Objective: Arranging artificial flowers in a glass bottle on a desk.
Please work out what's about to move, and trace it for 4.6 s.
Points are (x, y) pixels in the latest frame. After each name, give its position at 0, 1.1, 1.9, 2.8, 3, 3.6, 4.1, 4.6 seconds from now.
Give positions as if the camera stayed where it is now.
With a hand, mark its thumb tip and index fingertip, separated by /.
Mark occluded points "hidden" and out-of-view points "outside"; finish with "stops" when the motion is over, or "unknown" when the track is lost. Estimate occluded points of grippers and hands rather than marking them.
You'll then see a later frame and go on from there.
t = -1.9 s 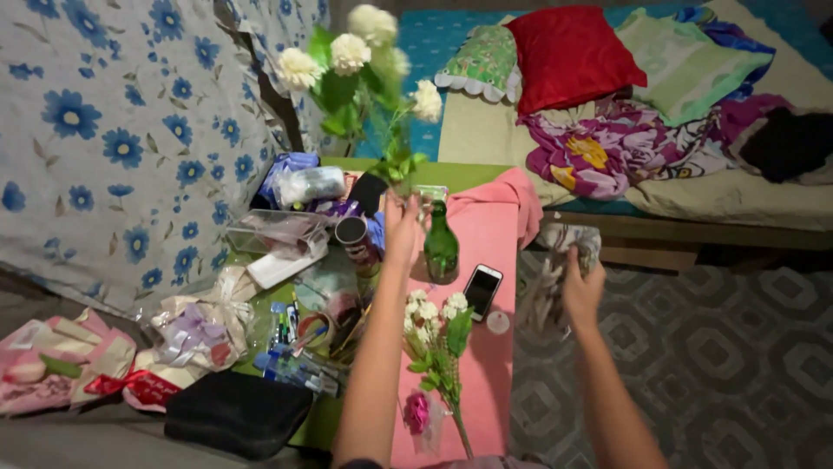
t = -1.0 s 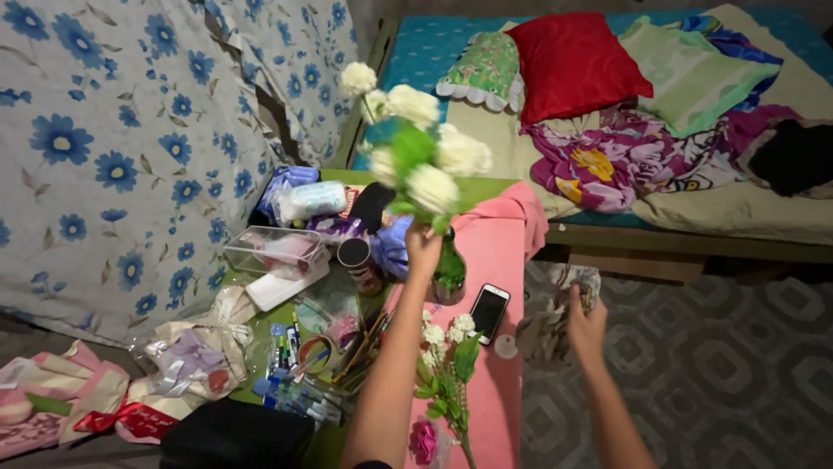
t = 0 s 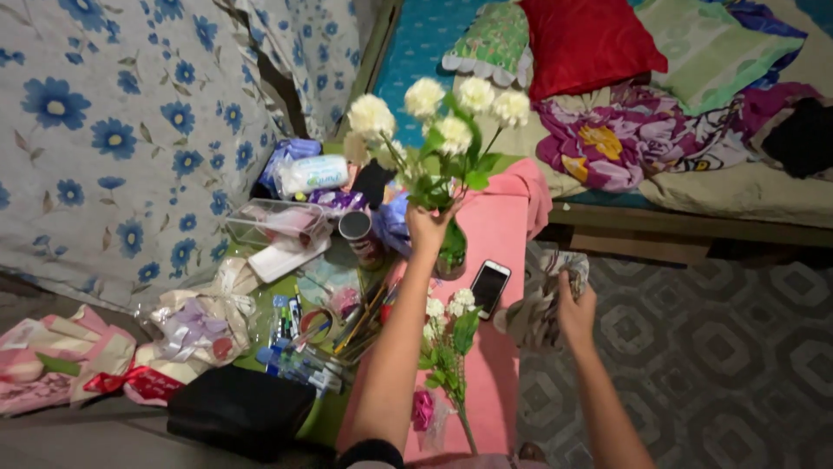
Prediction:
white artificial flower bunch: (437, 143) (387, 126) stops
white artificial flower bunch: (446, 339) (409, 320) (460, 269) (503, 301) (480, 275) (514, 285) (504, 257) (481, 253)
gray patterned cloth: (547, 297) (525, 338) (522, 315) (580, 283) (616, 267) (584, 265) (627, 265) (576, 321)
left hand: (460, 203)/(442, 196) (436, 377)/(432, 378) (431, 328)/(436, 333) (425, 339)/(431, 326) (417, 330)/(423, 321) (450, 338)/(459, 333) (443, 322)/(453, 319) (428, 316)/(432, 323)
right hand: (563, 273)/(559, 280) (538, 309)/(533, 318) (538, 300)/(523, 294) (622, 234)/(610, 245) (651, 245)/(642, 235) (574, 259)/(586, 256) (670, 264)/(660, 239) (623, 284)/(616, 268)

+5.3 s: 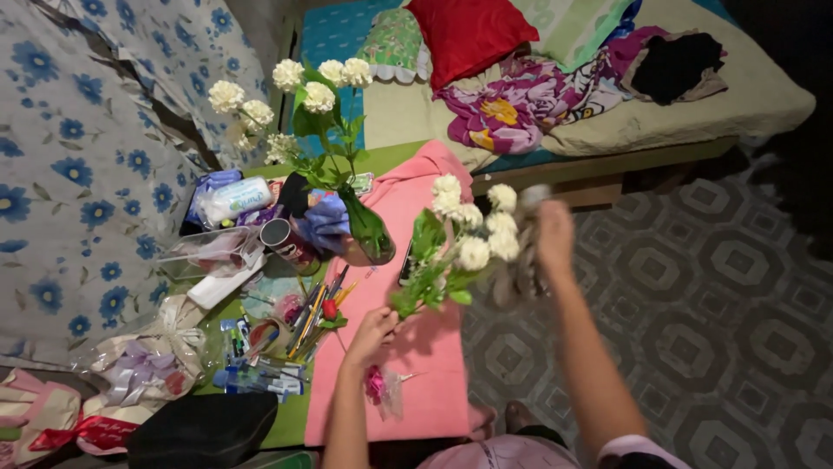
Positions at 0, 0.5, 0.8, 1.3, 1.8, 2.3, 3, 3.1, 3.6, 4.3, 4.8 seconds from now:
white artificial flower bunch: (453, 248) (454, 265) (448, 253) (453, 256) (459, 264) (456, 263) (445, 259) (441, 253) (459, 256) (468, 277) (417, 247)
gray patterned cloth: (525, 248) (506, 232) (569, 217) (518, 225) (526, 224) (545, 236) (503, 263) (541, 247) (499, 284) (500, 231) (593, 244)
left hand: (397, 313)/(399, 322) (394, 318)/(403, 317) (381, 319)/(390, 318) (389, 317)/(393, 323) (396, 312)/(403, 298) (390, 319)/(394, 307) (386, 314)/(393, 302) (375, 316)/(384, 305) (391, 326)/(403, 316) (389, 330)/(386, 338) (374, 321)/(381, 318)
right hand: (546, 203)/(536, 211) (514, 215)/(511, 217) (591, 194)/(600, 177) (519, 218)/(524, 204) (498, 219)/(496, 192) (576, 185)/(567, 172) (508, 227)/(502, 218) (564, 193)/(560, 183) (501, 234)/(491, 226) (489, 238)/(486, 234) (588, 230)/(570, 232)

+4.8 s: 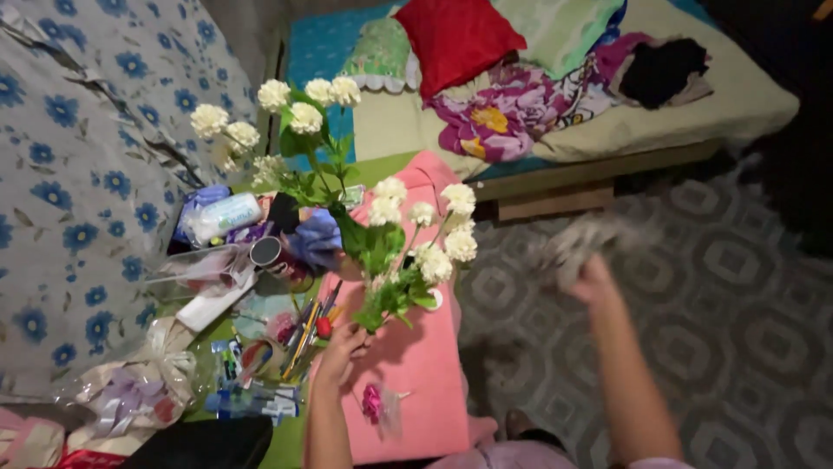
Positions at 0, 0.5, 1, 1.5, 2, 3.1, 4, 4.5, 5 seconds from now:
white artificial flower bunch: (293, 142) (293, 142) (293, 142) (293, 142) (293, 142) (293, 142) (297, 142) (306, 144) (313, 146)
white artificial flower bunch: (409, 254) (450, 241) (459, 238) (463, 250) (438, 214) (505, 113) (481, 84) (480, 81) (482, 72)
gray patterned cloth: (582, 248) (541, 264) (550, 250) (525, 217) (491, 276) (422, 361) stops
left hand: (366, 329)/(373, 326) (401, 323)/(408, 311) (404, 322)/(412, 318) (411, 322)/(411, 330) (405, 299)/(410, 310) (393, 208)/(377, 193) (385, 196)/(372, 191) stops
right hand: (577, 234)/(559, 236) (526, 259)/(520, 239) (539, 241)/(525, 232) (499, 234)/(493, 239) (484, 277)/(488, 273) (433, 204)/(426, 200) (418, 168)/(415, 167) (418, 162)/(418, 170) (417, 161)/(418, 159)

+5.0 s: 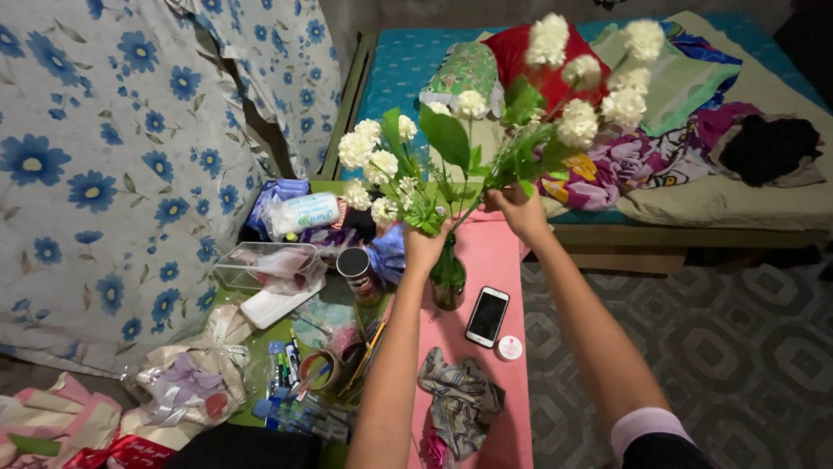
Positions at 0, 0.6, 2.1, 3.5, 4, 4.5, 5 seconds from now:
white artificial flower bunch: (410, 164) (412, 164) (409, 158) (371, 281) stops
white artificial flower bunch: (570, 112) (515, 114) (483, 155) (410, 187) stops
gray patterned cloth: (461, 397) (461, 397) (461, 397) (424, 402) (438, 397) (454, 428) (516, 347)
pink satin rose: (433, 449) (433, 449) (433, 449) (433, 449) (433, 449) (384, 457) (421, 413)
left hand: (450, 221)/(440, 217) (446, 231)/(443, 222) (443, 224)/(439, 218) (383, 388)/(382, 372) outside/(387, 463) (425, 424)/(432, 440) (429, 389)/(432, 394)
right hand: (492, 191)/(492, 189) (469, 202)/(465, 197) (452, 224)/(458, 212) (449, 425)/(437, 404) (450, 406)/(454, 368) (464, 440)/(461, 428) (517, 356)/(522, 331)

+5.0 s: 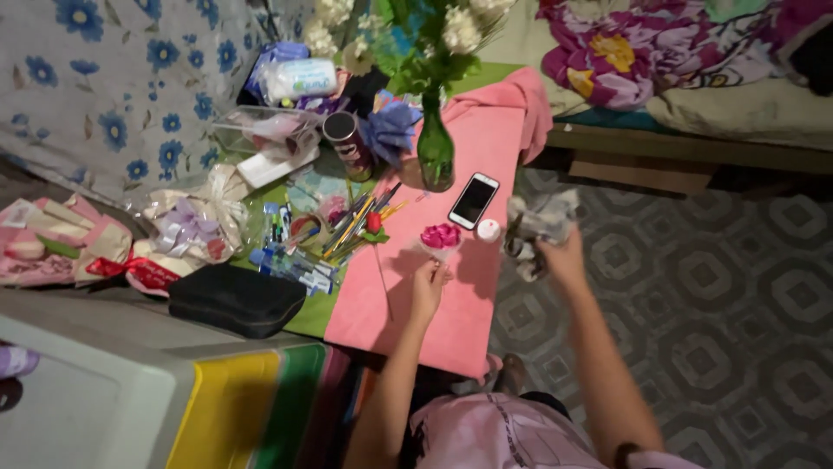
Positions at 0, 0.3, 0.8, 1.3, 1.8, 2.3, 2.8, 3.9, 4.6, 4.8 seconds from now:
gray patterned cloth: (538, 228) (478, 234) (532, 193) (509, 186) (491, 202) (474, 214) (470, 274) (479, 269) stops
pink satin rose: (440, 237) (454, 237) (483, 238) (482, 238) (479, 241) (457, 220) (439, 203) (455, 61) (452, 59) (459, 57)
left hand: (445, 265)/(448, 271) (467, 265)/(469, 249) (472, 259)/(478, 239) (469, 248)/(473, 231) (464, 249)/(473, 228) (459, 255)/(466, 252) (448, 231)/(447, 227) (474, 86)/(471, 85) (469, 80)/(464, 86) (471, 81)/(466, 80)
right hand: (536, 239)/(546, 216) (496, 255)/(496, 216) (526, 209)/(533, 183) (517, 216)/(524, 185) (501, 242)/(511, 194) (498, 227)/(505, 198) (466, 275)/(472, 253) (476, 115)/(482, 97) stops

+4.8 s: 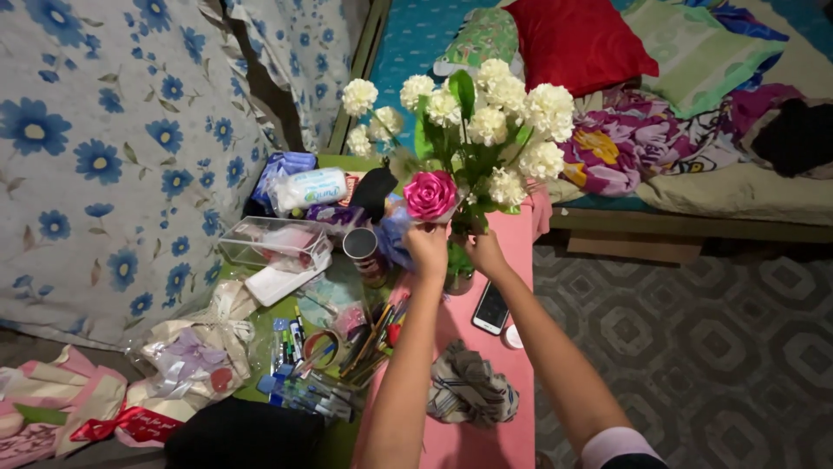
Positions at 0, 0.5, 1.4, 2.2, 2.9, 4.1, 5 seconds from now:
gray patterned cloth: (470, 387) (470, 387) (470, 387) (438, 388) (447, 391) (481, 311) (458, 403)
pink satin rose: (431, 195) (443, 195) (413, 226) stops
pink satin rose: (349, 319) (349, 319) (349, 319) (337, 309) (327, 300) (462, 363) (409, 327)
left hand: (445, 215)/(439, 213) (452, 214)/(452, 207) (396, 298)/(393, 295) (323, 314)/(321, 305) (318, 309)/(310, 295) (469, 373)/(444, 344) (418, 359)/(415, 339)
right hand: (456, 236)/(460, 219) (461, 234)/(464, 222) (462, 289)/(466, 263) (452, 415)/(437, 386) (458, 405)/(456, 378) (505, 324)/(502, 292) (448, 369)/(439, 345)

